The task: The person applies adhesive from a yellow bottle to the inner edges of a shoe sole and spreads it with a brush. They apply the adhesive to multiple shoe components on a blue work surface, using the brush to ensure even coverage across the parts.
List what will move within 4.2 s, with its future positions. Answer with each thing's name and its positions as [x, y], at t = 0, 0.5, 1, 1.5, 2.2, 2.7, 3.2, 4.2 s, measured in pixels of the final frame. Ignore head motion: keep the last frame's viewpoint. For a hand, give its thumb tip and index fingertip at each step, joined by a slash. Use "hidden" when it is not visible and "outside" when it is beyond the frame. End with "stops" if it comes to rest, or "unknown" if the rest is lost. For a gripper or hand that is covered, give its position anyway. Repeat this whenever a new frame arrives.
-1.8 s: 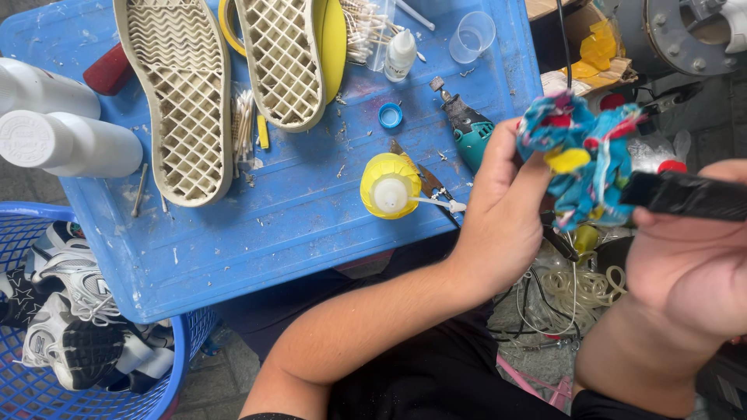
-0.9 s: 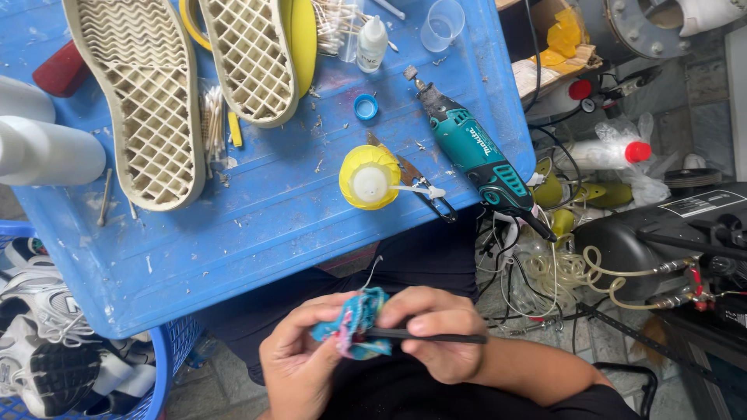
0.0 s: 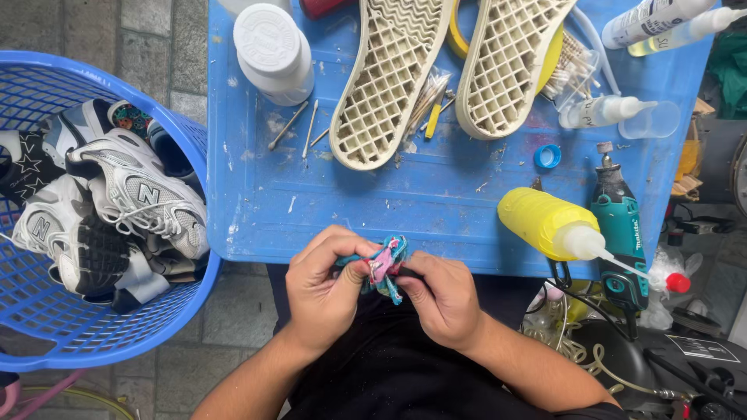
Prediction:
teal patterned cloth: [384, 266] [404, 242] [402, 229] [418, 236] [393, 239] [353, 215] [404, 219] [532, 133]
black brush: [407, 272] [430, 250] [433, 249] [427, 251] [420, 253] [432, 243] [428, 252] [503, 309]
left hand: [374, 258]/[374, 251] [392, 233]/[384, 229] [386, 229]/[384, 212] [404, 239]/[399, 224] [383, 233]/[382, 224] [344, 210]/[337, 187] [411, 220]/[411, 198] [508, 77]/[450, 1]
right hand: [399, 276]/[398, 263] [424, 259]/[420, 248] [429, 255]/[421, 248] [420, 256]/[409, 248] [421, 258]/[409, 255] [444, 253]/[423, 253] [439, 261]/[429, 265] [473, 306]/[486, 305]

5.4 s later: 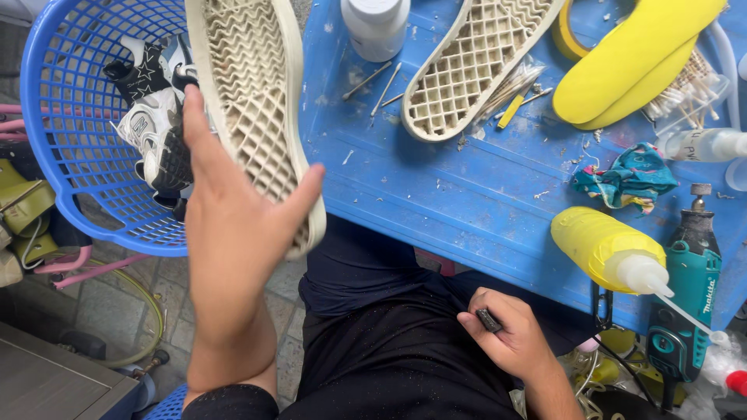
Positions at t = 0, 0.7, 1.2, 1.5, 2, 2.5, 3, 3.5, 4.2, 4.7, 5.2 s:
black brush: [489, 320] [480, 314] [481, 314] [491, 318] [532, 302] [510, 297] [549, 297] [568, 301] [641, 289] [722, 277] hidden
yellow glue bottle: [607, 249] [607, 249] [607, 249] [607, 249] [607, 249] [607, 249] [608, 242] [622, 248] [655, 264] [662, 219] [640, 243]
cream rubber shoe sole: [481, 52] [481, 52] [481, 52] [493, 50] [507, 173] [430, 252] [424, 248] [445, 278] [458, 274] [443, 281] [454, 277]
cream rubber shoe sole: [254, 105] [292, 86] [318, 91] stops
left hand: [323, 170]/[181, 82] [308, 119]/[223, 69] [361, 141]/[326, 89] [478, 134]/[443, 25] [456, 289]/[395, 209] [383, 242]/[457, 243] [390, 209]/[441, 230] [434, 244]/[463, 250] [451, 259]/[470, 222] [442, 251]/[467, 241] [452, 258]/[471, 229]
right hand: [460, 317]/[476, 321] [452, 311]/[467, 316] [453, 311]/[469, 316] [461, 314]/[474, 319] [495, 292]/[521, 229] [472, 302]/[459, 248] [602, 279]/[528, 253] [626, 259]/[564, 226] [674, 312]/[713, 242] [680, 272]/[683, 196] [626, 288]/[688, 221]

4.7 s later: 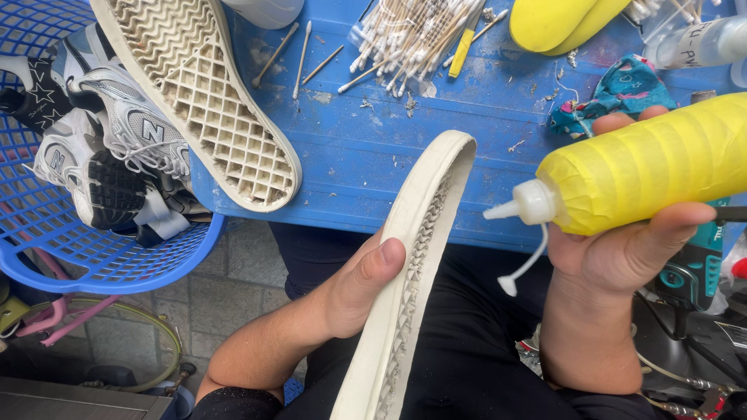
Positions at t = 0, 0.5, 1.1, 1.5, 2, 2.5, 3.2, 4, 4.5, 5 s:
black brush: [726, 213] hidden hidden hidden hidden hidden hidden [652, 219] [551, 204] [546, 196]
yellow glue bottle: [644, 166] [623, 201] [613, 203] [604, 210] [591, 224] [571, 234] [553, 259] [568, 206] [580, 139] [562, 115]
cream rubber shoe sole: [405, 280] [411, 281] [412, 279] [410, 275] [406, 270] [400, 265] [398, 257] [397, 247] [384, 263] [375, 263]
left hand: [395, 248]/[434, 213] [403, 261]/[434, 203] [403, 262]/[430, 200] [402, 259]/[429, 197] [396, 255]/[427, 190] [395, 250]/[426, 188] [389, 234]/[415, 173] [374, 219]/[424, 212] [359, 223]/[412, 192] [346, 225]/[407, 234]
right hand: [674, 219]/[668, 116] [612, 246]/[678, 145] [590, 240]/[680, 156] [577, 248]/[672, 172] [557, 263]/[639, 185] [540, 279]/[607, 194] [531, 308]/[574, 205] [624, 241]/[550, 172] [586, 129]/[512, 136] [603, 117]/[476, 130]

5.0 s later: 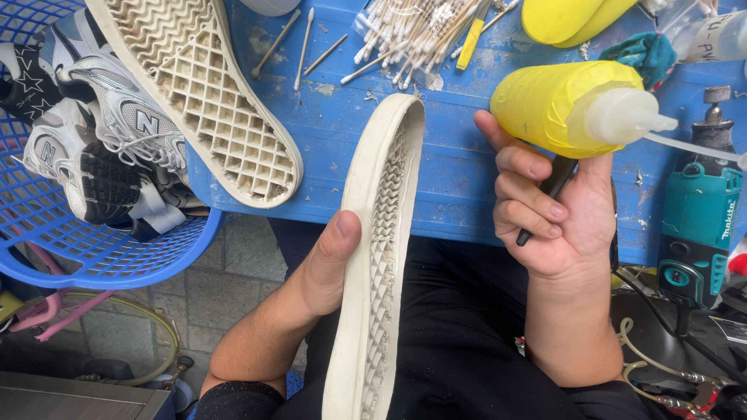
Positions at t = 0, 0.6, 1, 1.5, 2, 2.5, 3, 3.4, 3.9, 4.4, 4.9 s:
black brush: [551, 191] [486, 235] [566, 240] [555, 233] [522, 207] [527, 200] [525, 205] [528, 217] [545, 227] [543, 235] [516, 248]
cream rubber shoe sole: [376, 259] [377, 256] [386, 260] [401, 257] [412, 260] [412, 258] [412, 258] [413, 256] stops
left hand: [347, 219]/[407, 229] [347, 225]/[407, 209] [354, 228]/[420, 237] [371, 227]/[429, 213] [397, 247]/[421, 176] [395, 250]/[422, 174] [394, 253]/[423, 177] [396, 252]/[422, 173] [399, 254]/[420, 171] [400, 257]/[419, 168] [398, 269]/[409, 160]
right hand: [611, 111]/[480, 123] [506, 256]/[521, 232] [582, 255]/[618, 238] [567, 240]/[593, 220] [527, 204]/[533, 194] [537, 196]/[544, 189] [535, 200]/[542, 193] [535, 211]/[542, 202] [548, 220]/[559, 212] [544, 229]/[555, 223] [520, 240]/[531, 233]

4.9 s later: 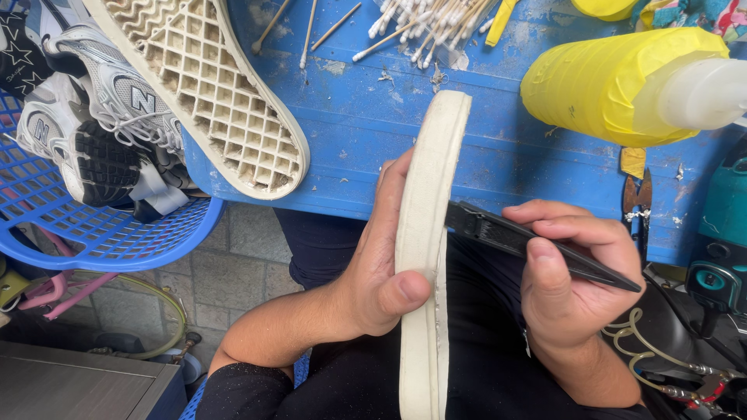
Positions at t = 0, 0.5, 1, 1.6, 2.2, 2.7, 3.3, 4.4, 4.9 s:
black brush: [539, 249] [546, 261] [578, 255] [575, 268] [573, 276] [594, 270] [602, 219] hidden hidden
yellow glue bottle: [626, 86] [626, 86] [626, 86] [626, 86] [626, 86] [626, 86] [626, 86] [630, 217] [622, 214]
cream rubber shoe sole: [427, 254] [430, 252] [430, 252] [424, 245] [400, 234] [379, 220] [330, 195] [394, 162] [393, 162]
left hand: [412, 282]/[423, 149] [413, 303]/[422, 142] [414, 311]/[423, 142] [405, 321]/[419, 140] [360, 321]/[432, 261] [326, 287]/[425, 212] [180, 213]/[358, 114] [376, 263]/[435, 181] [375, 271]/[427, 180]
right hand: [545, 242]/[556, 233] [552, 254]/[560, 244] [580, 253]/[594, 237] [578, 264]/[589, 251] [578, 271]/[588, 253] [604, 265]/[607, 258] [689, 195]/[583, 189] [686, 289]/[685, 167] [660, 261]/[676, 167]

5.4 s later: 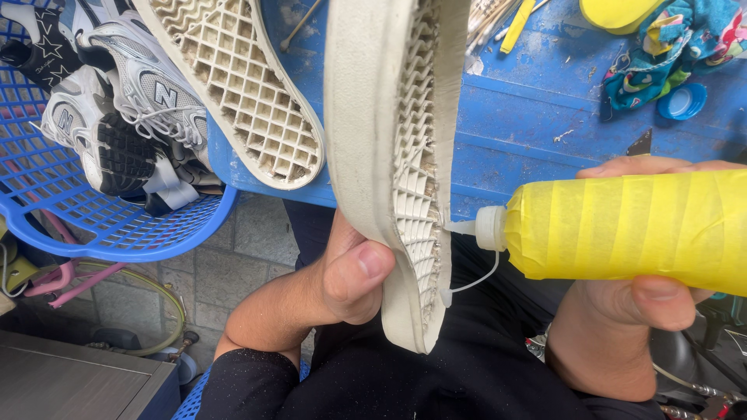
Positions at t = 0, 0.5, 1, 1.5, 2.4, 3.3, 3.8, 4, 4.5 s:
black brush: hidden hidden hidden hidden [523, 260] [594, 269] [572, 248] [571, 250] [601, 253]
yellow glue bottle: [624, 229] [619, 242] [616, 249] [612, 257] [611, 172] [647, 145] stops
cream rubber shoe sole: [397, 163] [383, 158] [362, 158] [341, 157] [358, 143] [400, 150] [417, 164] stops
left hand: [378, 259]/[432, 169] [367, 258]/[430, 168] [356, 255]/[424, 179] [336, 260]/[407, 179] [341, 210]/[406, 152] [387, 216]/[435, 158] [402, 239]/[449, 180] [407, 243]/[454, 187] [406, 246]/[451, 184]
right hand: [654, 270]/[683, 181] [642, 282]/[674, 202] [628, 289]/[666, 210] [615, 288]/[651, 221] [638, 167]/[547, 156] [656, 268]/[587, 239] [579, 247]/[593, 228] [571, 249]/[587, 237] [601, 249]/[617, 237]

